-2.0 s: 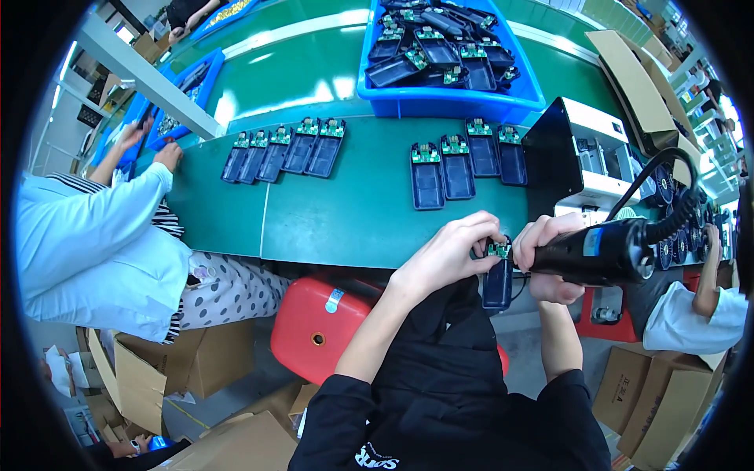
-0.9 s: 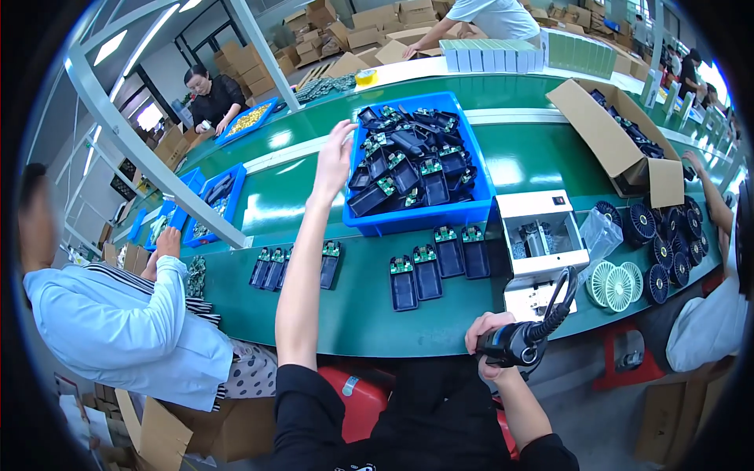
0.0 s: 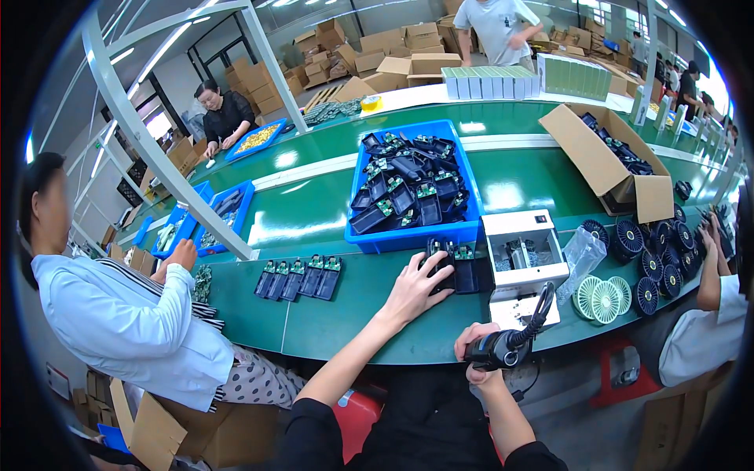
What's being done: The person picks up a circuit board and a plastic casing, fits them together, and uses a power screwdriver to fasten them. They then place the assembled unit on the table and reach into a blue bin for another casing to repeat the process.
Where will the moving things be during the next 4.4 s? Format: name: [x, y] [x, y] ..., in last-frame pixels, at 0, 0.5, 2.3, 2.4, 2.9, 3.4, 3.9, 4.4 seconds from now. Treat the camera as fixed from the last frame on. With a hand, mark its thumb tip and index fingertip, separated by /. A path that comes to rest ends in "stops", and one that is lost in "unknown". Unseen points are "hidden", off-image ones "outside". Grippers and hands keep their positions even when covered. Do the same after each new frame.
black power screwdriver: [495, 351] [489, 364] [491, 369] [493, 369] [501, 361] [544, 336] [604, 300] [594, 293]
bunch of four dark casings with circuit boards: [448, 270] [437, 264] [419, 156] [417, 156] hidden hidden hidden hidden
dark casing with circuit board: hidden hidden [336, 276] [336, 276] [336, 276] [349, 293] [433, 330] [444, 345]
left hand: [448, 291]/[452, 266] [433, 291]/[431, 283] [417, 163]/[415, 142] [418, 160]/[416, 141] [326, 274]/[331, 257] [348, 285]/[350, 269] [440, 321]/[443, 305] [454, 339]/[455, 325]
right hand: [465, 381]/[469, 337] [447, 379]/[461, 346] [455, 354]/[460, 347] [456, 354]/[462, 347] [466, 398]/[475, 338] [564, 368]/[527, 327] [629, 340]/[584, 284] [620, 322]/[579, 287]

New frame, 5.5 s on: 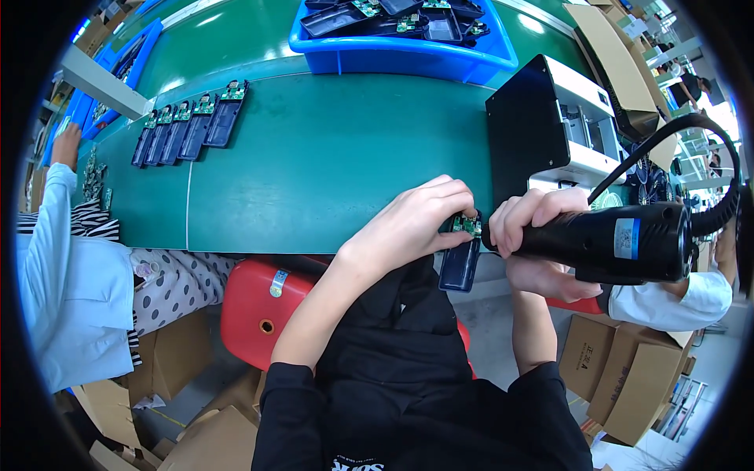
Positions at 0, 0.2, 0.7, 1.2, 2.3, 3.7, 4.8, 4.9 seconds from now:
black power screwdriver: [595, 241] [590, 246] [583, 231] [651, 296] [674, 236] [577, 249] [566, 232] [581, 259]
dark casing with circuit board: [461, 253] [460, 252] [459, 254] [443, 132] stops
dark casing with circuit board: [226, 114] [226, 114] [226, 114] [226, 114] [295, 156] [441, 256] [439, 257] [424, 242]
left hand: [462, 238]/[467, 216] [463, 237]/[466, 216] [470, 233]/[472, 214] [326, 72]/[344, 58] [295, 136]/[297, 110] [440, 239]/[439, 216] [441, 239]/[440, 217] [426, 218]/[424, 196]
right hand: [602, 320]/[542, 216] [592, 315]/[536, 216] [602, 292]/[540, 205] [647, 337]/[623, 267] [689, 287]/[651, 204] [594, 334]/[520, 220] [578, 297]/[504, 212] [595, 315]/[533, 230]

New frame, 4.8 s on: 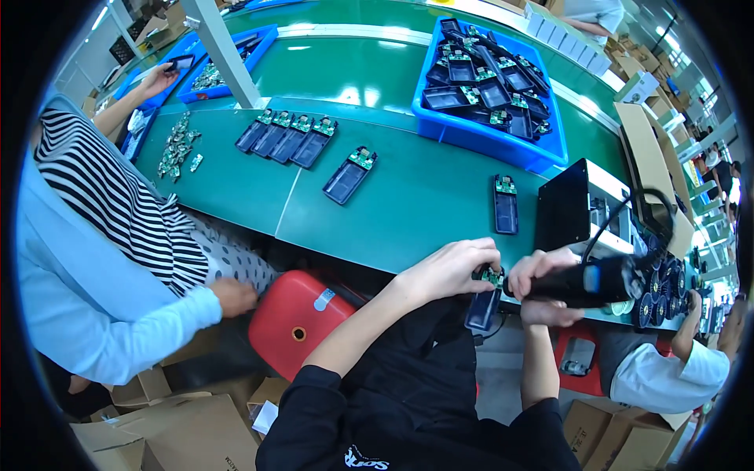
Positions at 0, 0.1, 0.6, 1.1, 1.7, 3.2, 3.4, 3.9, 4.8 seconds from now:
black power screwdriver: [580, 283] [588, 305] [631, 344] [672, 310] [660, 296] [601, 298] [608, 301] [565, 268] [529, 284]
dark casing with circuit board: [484, 299] [476, 286] [471, 204] stops
dark casing with circuit board: [350, 175] [350, 175] [354, 184] [357, 193] [432, 242] [506, 309] [514, 309] [494, 318] [450, 166]
left hand: [488, 287]/[491, 269] [480, 268]/[482, 251] [377, 161]/[404, 141] [348, 179]/[360, 161] [424, 229]/[430, 208] [501, 297]/[511, 281] [508, 298]/[517, 281] [493, 296]/[501, 274] [432, 138]/[437, 111]
right hand: [583, 325]/[540, 268] [595, 344]/[558, 284] [633, 376]/[611, 323] [683, 351]/[660, 291] [670, 337]/[642, 277] [601, 343]/[565, 278] [602, 340]/[562, 283] [570, 326]/[542, 260] [509, 314]/[528, 264]

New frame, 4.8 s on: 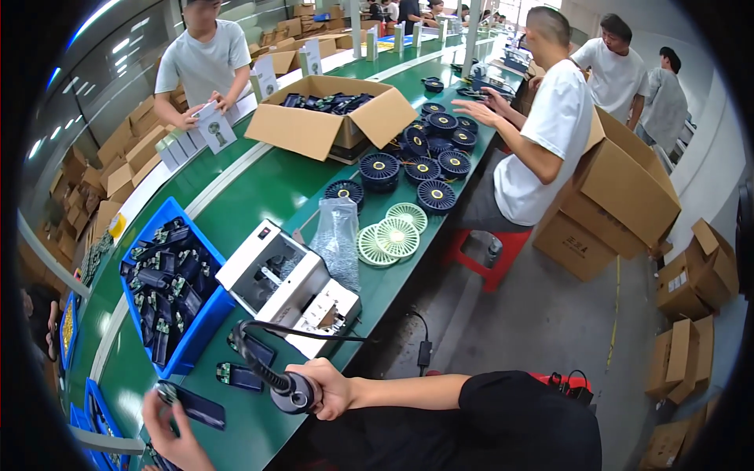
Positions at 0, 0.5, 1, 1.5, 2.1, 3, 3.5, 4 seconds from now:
black power screwdriver: [296, 392] [336, 372] [305, 394] [286, 395] [324, 368] [330, 360] [319, 357] [359, 260]
dark casing with circuit board: [240, 377] [240, 377] [240, 377] [238, 376] [245, 348] hidden hidden hidden
dark casing with circuit board: [192, 405] [152, 279] hidden hidden hidden hidden hidden hidden
dark casing with circuit board: hidden hidden hidden hidden [185, 438] [185, 438] [202, 439] [278, 406]
left hand: [173, 404]/[156, 391] [143, 280]/[132, 274] [213, 342]/[213, 315] [245, 388]/[261, 358] [254, 357]/[257, 344] [163, 400]/[160, 384] [199, 431]/[187, 415] [280, 393]/[268, 379]
right hand: [309, 423]/[279, 384] [331, 413]/[303, 384] [314, 417]/[286, 387] [300, 423]/[273, 382] [336, 404]/[302, 380] [353, 394]/[306, 368] [344, 379]/[308, 365] [421, 274]/[334, 260]

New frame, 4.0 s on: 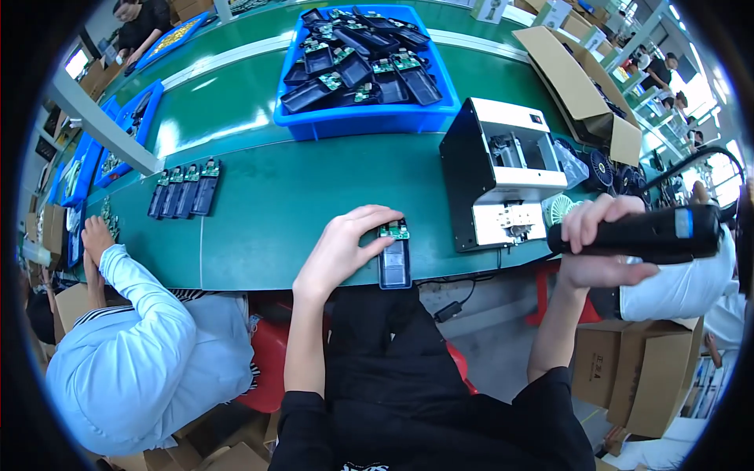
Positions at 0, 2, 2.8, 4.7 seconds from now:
black power screwdriver: [636, 234] [517, 239] [509, 236] [613, 221]
dark casing with circuit board: [395, 254] [426, 275] [425, 277] [401, 195]
dark casing with circuit board: hidden [232, 207] [232, 207] [363, 281]
left hand: [390, 241]/[392, 220] [420, 262]/[420, 244] [422, 263]/[420, 246] [367, 263]/[367, 238]
right hand: [663, 285]/[612, 211] [530, 296]/[467, 229] [516, 281]/[455, 231] [638, 262]/[587, 201]

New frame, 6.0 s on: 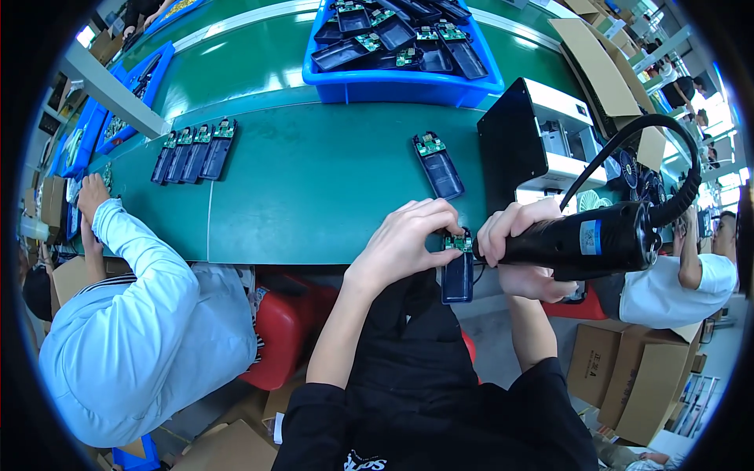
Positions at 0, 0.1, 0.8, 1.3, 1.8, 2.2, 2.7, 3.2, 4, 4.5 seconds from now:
black power screwdriver: [575, 241] [568, 244] [548, 249] [507, 252] [523, 296] [523, 274] [539, 279] [548, 287] [547, 302] [535, 291]
dark casing with circuit board: [437, 166] [437, 166] [437, 166] [437, 166] [437, 166] [437, 166] [426, 178] [473, 142] [452, 96] [452, 96]
dark casing with circuit board: [457, 267] [456, 267] [463, 271] [473, 280] [470, 23] [435, 12] hidden hidden hidden hidden
left hand: [451, 253]/[449, 236] [453, 254]/[450, 235] [449, 255]/[448, 235] [444, 258]/[444, 237] [409, 18]/[393, 4] [412, 0]/outside [427, 178]/[451, 168] [459, 125]/[488, 109] [471, 83]/[499, 53] [425, 13]/[422, 1]
right hand: [582, 311]/[516, 224] [575, 309]/[511, 226] [538, 269]/[488, 233] [481, 277]/[474, 242] [499, 266]/[498, 265] [489, 269]/[490, 254] [510, 300]/[508, 248] [512, 302]/[514, 252] [496, 283]/[513, 260] [508, 293]/[519, 267]

